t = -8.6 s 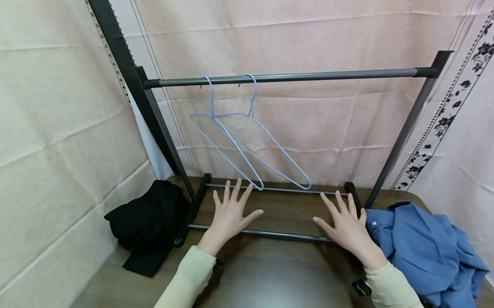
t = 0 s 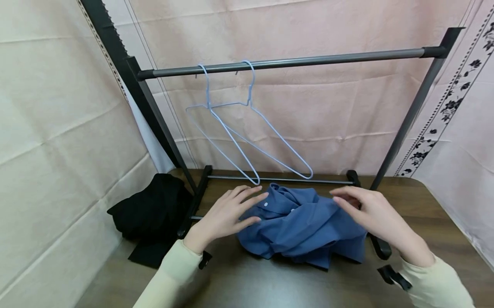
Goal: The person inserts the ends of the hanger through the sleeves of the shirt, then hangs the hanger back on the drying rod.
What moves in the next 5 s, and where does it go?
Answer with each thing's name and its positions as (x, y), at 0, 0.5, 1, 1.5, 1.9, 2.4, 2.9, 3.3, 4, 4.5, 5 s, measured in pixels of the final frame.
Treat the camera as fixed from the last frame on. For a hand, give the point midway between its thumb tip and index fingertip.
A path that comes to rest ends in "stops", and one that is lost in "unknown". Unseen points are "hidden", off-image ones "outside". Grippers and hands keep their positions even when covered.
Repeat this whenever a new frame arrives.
blue button-up shirt: (303, 227) (298, 229) (299, 233) (299, 234) (301, 237) (302, 233) (301, 219) (303, 220) (304, 234) (306, 241) (310, 249)
left hand: (262, 208) (253, 209) (258, 218) (254, 225) (259, 227) (273, 220) (275, 206) (271, 210) (264, 235) (271, 245) (279, 264)
right hand: (330, 199) (305, 202) (308, 220) (311, 226) (311, 230) (308, 222) (309, 211) (316, 214) (334, 244) (327, 245) (328, 253)

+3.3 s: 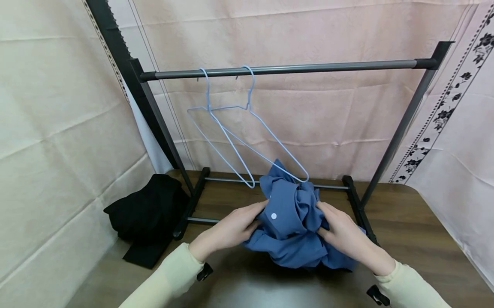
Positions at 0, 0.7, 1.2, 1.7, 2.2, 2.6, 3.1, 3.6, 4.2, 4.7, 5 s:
blue button-up shirt: (297, 222) (299, 237) (300, 243) (304, 251) (302, 253) (302, 253) (296, 258) (297, 264) (295, 262) (295, 245) (298, 243)
left hand: (267, 212) (259, 237) (266, 247) (273, 266) (257, 255) (244, 208) (260, 235) (255, 242) (252, 231) (240, 194) (237, 191)
right hand: (311, 217) (327, 247) (321, 248) (321, 256) (344, 228) (313, 203) (291, 225) (294, 235) (297, 228) (308, 206) (318, 204)

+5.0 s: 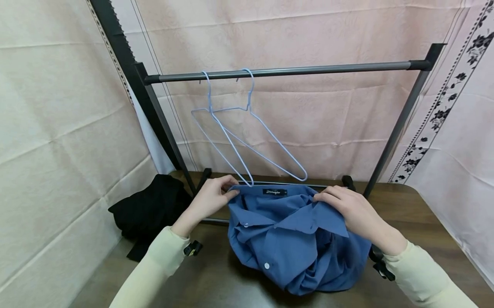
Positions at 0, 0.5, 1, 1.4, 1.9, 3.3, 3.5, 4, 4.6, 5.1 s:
blue button-up shirt: (297, 240) (294, 251) (294, 255) (293, 255) (289, 250) (277, 231) (278, 234) (278, 241) (282, 242) (279, 242)
left hand: (238, 190) (243, 206) (254, 218) (266, 224) (242, 198) (235, 158) (241, 164) (250, 182) (264, 201) (250, 188)
right hand: (317, 202) (315, 222) (309, 233) (298, 235) (305, 226) (310, 201) (303, 199) (297, 188) (292, 177) (290, 186)

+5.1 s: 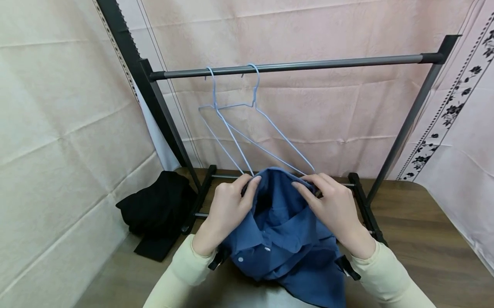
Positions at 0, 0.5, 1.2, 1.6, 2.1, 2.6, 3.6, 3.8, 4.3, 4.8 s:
blue button-up shirt: (284, 240) (284, 240) (283, 245) (282, 244) (282, 244) (282, 246) (281, 248) stops
light blue wire hanger: (255, 126) (255, 126) (255, 126) (255, 126) (255, 126) (255, 127) (255, 126) (258, 123) (275, 123) (299, 135)
left hand: (256, 185) (249, 183) (253, 189) (249, 185) (250, 184) (253, 188) (256, 196) (257, 196) (256, 198) (254, 200)
right hand: (296, 184) (305, 183) (290, 191) (292, 187) (301, 155) (287, 149) (289, 145) (295, 144) (311, 150) (339, 168)

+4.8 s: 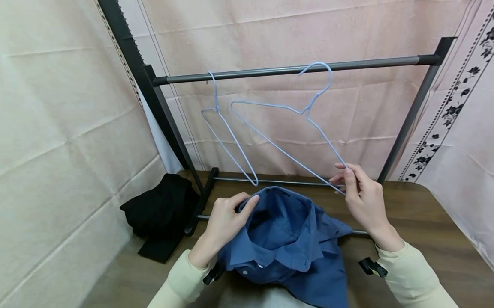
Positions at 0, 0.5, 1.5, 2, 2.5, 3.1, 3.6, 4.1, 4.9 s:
light blue wire hanger: (298, 137) (321, 150) (348, 166) (360, 177) (373, 207) (353, 217) (350, 217) (346, 224) (324, 229)
left hand: (255, 201) (254, 202) (252, 205) (254, 206) (251, 208) (246, 207) (245, 207) (245, 208) (252, 209)
right hand: (338, 168) (368, 182) (401, 198) (424, 207) (448, 228) (428, 232) (420, 231) (419, 234) (396, 239)

